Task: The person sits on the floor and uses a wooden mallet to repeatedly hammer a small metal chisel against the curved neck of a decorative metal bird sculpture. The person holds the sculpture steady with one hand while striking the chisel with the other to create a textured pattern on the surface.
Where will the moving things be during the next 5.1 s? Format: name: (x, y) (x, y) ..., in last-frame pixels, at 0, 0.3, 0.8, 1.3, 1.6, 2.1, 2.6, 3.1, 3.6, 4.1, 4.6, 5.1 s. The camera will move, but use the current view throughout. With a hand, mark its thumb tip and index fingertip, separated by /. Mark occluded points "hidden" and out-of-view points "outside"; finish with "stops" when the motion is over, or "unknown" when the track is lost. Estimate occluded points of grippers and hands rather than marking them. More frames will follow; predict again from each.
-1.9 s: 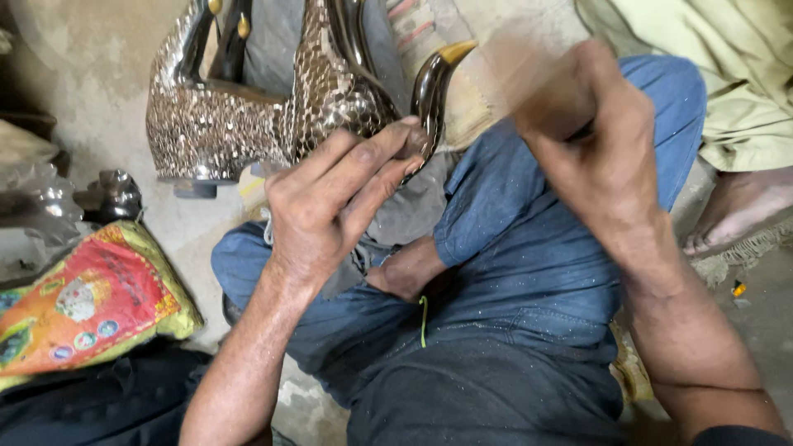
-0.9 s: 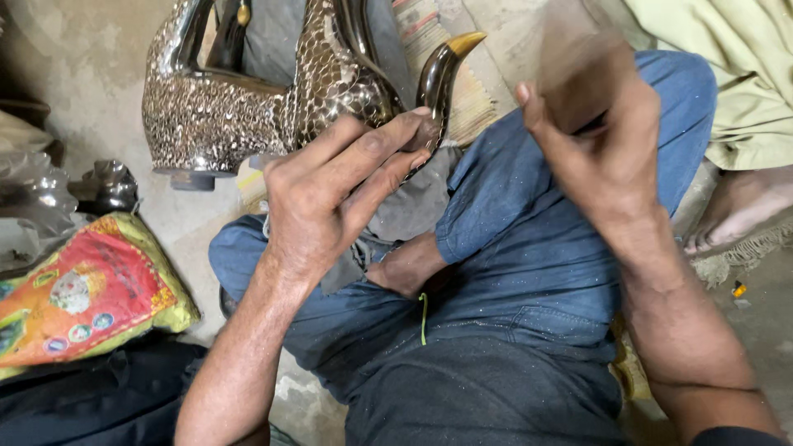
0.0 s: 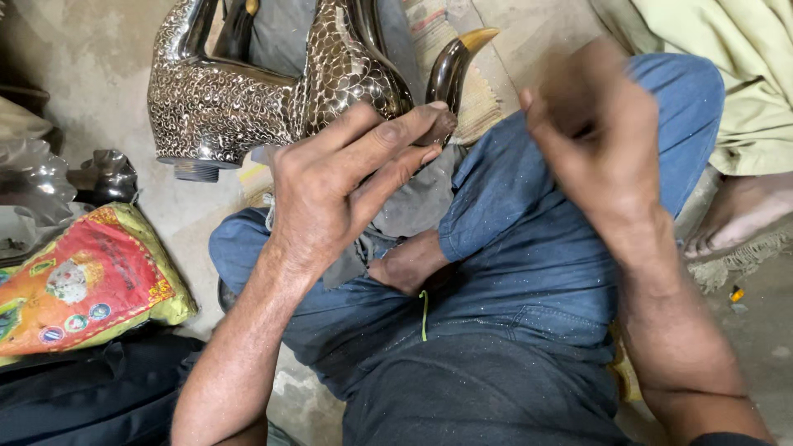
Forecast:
wooden mallet: (576, 87) (507, 117) (475, 94) (501, 95) (605, 37) (532, 84) (497, 94) (498, 91) (490, 124) (572, 58) (487, 121) (500, 115)
small metal chisel: (437, 125) hidden hidden hidden (391, 146) (393, 144) (395, 143) (397, 143) (400, 143) (402, 144) hidden hidden
left hand: (420, 160)/(418, 111) (417, 157)/(411, 116) (396, 163)/(372, 144) (393, 163)/(374, 141) (398, 159)/(376, 135) (397, 163)/(376, 141) (397, 161)/(380, 132) (398, 167)/(380, 137) (401, 167)/(386, 132) (399, 170)/(385, 135) (401, 169)/(384, 140) (398, 169)/(383, 142)
right hand: (538, 109)/(564, 90) (543, 117)/(556, 84) (558, 85)/(551, 56) (563, 81)/(558, 48) (531, 80)/(531, 41) (563, 80)/(558, 52) (560, 78)/(563, 51) (525, 96)/(546, 52) (532, 96)/(543, 62) (532, 86)/(534, 65) (550, 106)/(548, 75) (550, 91)/(557, 86)

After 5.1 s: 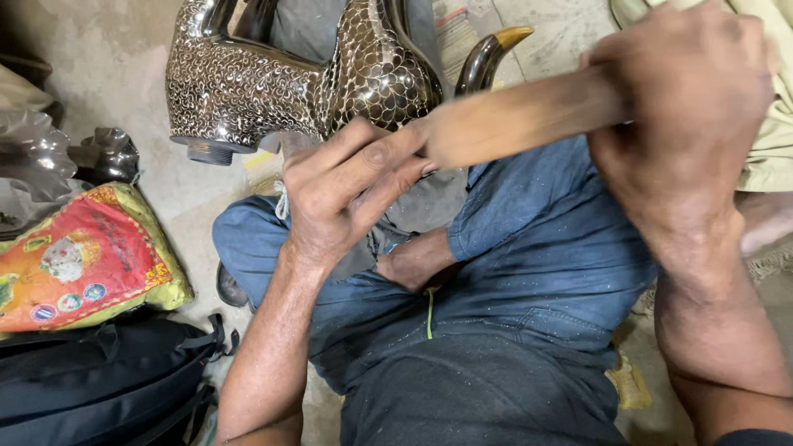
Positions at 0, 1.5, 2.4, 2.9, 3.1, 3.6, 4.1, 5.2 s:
wooden mallet: (533, 115) (528, 113) (483, 83) (539, 15) (554, 10) (531, 31) outside outside
small metal chisel: hidden hidden (335, 152) (295, 141) (304, 115) (367, 60) hidden hidden
patterned dark metal animal sculpture: (320, 89) (320, 89) (320, 89) (320, 80) (323, 79) (303, 80) stops
left hand: (425, 163)/(416, 134) (424, 166)/(417, 126) (351, 157)/(318, 143) (321, 151)/(297, 127) (332, 127)/(305, 93) (394, 77)/(367, 25) (389, 93)/(353, 75) (390, 94)/(352, 75)
right hand: (586, 94)/(596, 88) (600, 79)/(614, 61) (534, 89)/(527, 23) (503, 69)/(534, 33) (505, 68)/(529, 29) (517, 83)/(537, 35) outside outside

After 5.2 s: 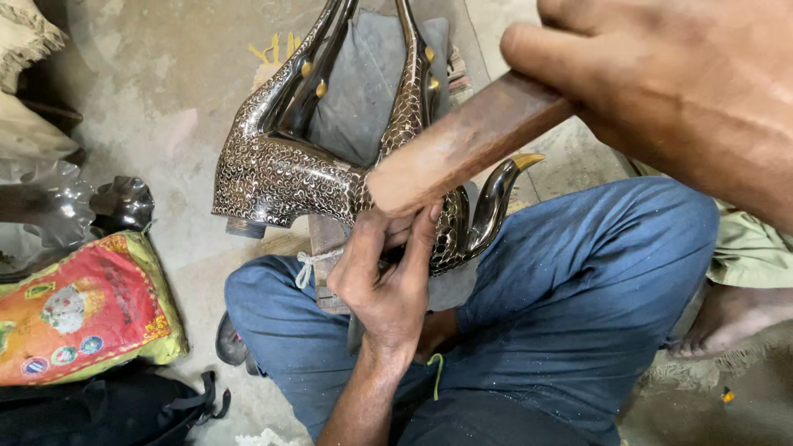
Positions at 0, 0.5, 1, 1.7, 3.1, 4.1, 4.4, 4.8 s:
wooden mallet: (477, 139) (474, 112) (503, 52) (490, 113) (508, 135) (503, 80) (507, 119) (564, 32)
small metal chisel: hidden (416, 198) (413, 198) (419, 198) (349, 175) (421, 169) (422, 182) (420, 173)
left hand: (430, 209)/(401, 194) (433, 210)/(409, 198) (433, 212)/(404, 191) (435, 213)/(410, 193) (365, 190)/(343, 154) (428, 203)/(410, 163) stops
right hand: (564, 86)/(541, 58) (557, 101)/(549, 67) (559, 109)/(540, 68) (521, 116)/(515, 69) (562, 147)/(568, 124) (543, 100)/(541, 41) (557, 115)/(554, 80) (534, 115)/(549, 75)

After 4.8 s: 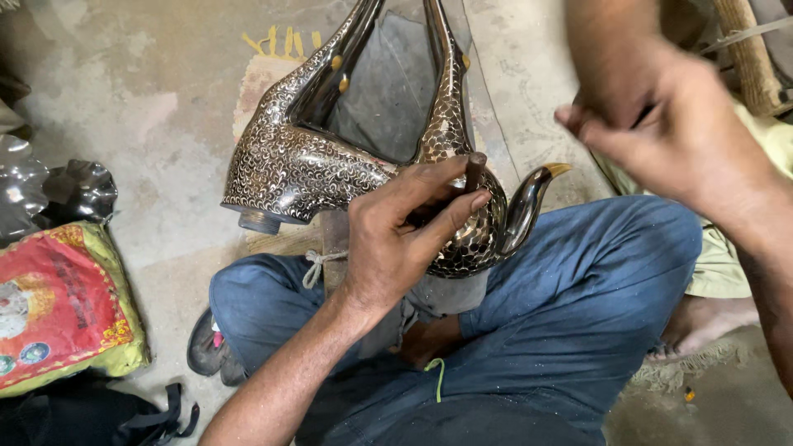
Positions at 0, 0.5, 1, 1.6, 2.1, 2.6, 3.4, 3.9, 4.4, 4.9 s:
wooden mallet: (613, 56) (537, 136) (550, 116) (537, 120) (593, 81) (660, 82) (550, 144) (549, 151) (556, 149) (621, 100)
right hand: (575, 129)/(594, 94) (583, 140)/(588, 107) (577, 146)/(595, 112) (574, 135)/(600, 124) (567, 132)/(582, 111) (578, 154)/(587, 131) (590, 153)/(619, 143) (602, 172)/(602, 139) (582, 168)/(600, 132) (598, 164)/(604, 128)

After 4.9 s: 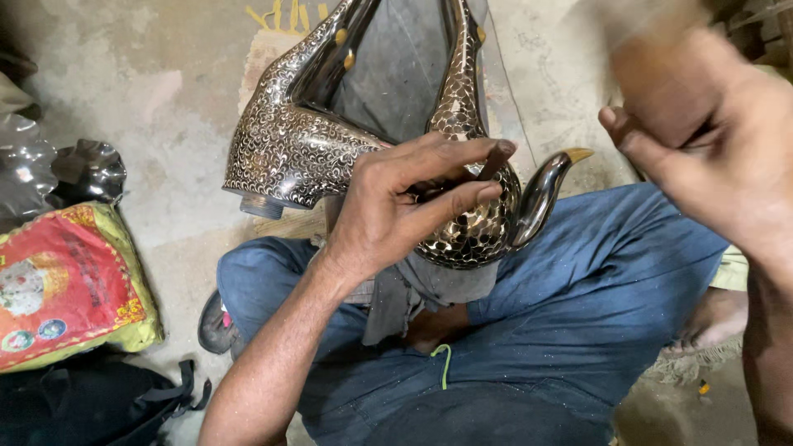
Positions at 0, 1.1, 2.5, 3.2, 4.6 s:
wooden mallet: (657, 74) (588, 136) (599, 146) (680, 139) (716, 147)
left hand: (483, 199)/(487, 153) (486, 200)/(488, 153) (485, 202)/(493, 153) (487, 202)/(501, 153) (489, 199)/(508, 156)
right hand: (625, 147)/(634, 106) (617, 153)/(640, 130) (607, 159)/(625, 154) (623, 169)/(642, 146) (672, 157)/(670, 156)

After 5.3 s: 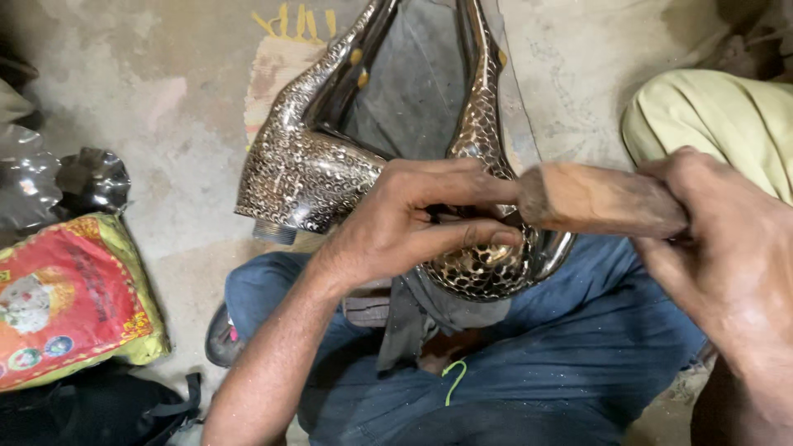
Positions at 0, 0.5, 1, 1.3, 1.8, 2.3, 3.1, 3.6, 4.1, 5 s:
wooden mallet: (605, 202) (628, 205) (694, 163) (675, 162) (691, 166) (680, 132) outside outside outside outside
small metal chisel: (512, 218) (242, 103) (278, 173) (510, 163) (592, 168) (605, 174) (609, 177) (609, 181) (611, 182) (616, 184)
patterned dark metal animal sculpture: (380, 165) (391, 185) (433, 211) (479, 206) (440, 204) stops
left hand: (503, 233)/(516, 202) (248, 109)/(261, 132) (280, 177)/(280, 184) (517, 194)/(504, 161) (590, 209)/(593, 164) (596, 212)/(597, 164) (596, 214)/(603, 169) (595, 218)/(603, 170) stops
right hand: (632, 223)/(658, 193) (573, 217)/(579, 212) (624, 182)/(640, 150) (629, 181)/(648, 156) (674, 222)/(708, 178) (706, 181)/(725, 133) (731, 145)/(788, 120) (760, 116)/outside (734, 138)/(774, 130) (720, 176)/(763, 142)

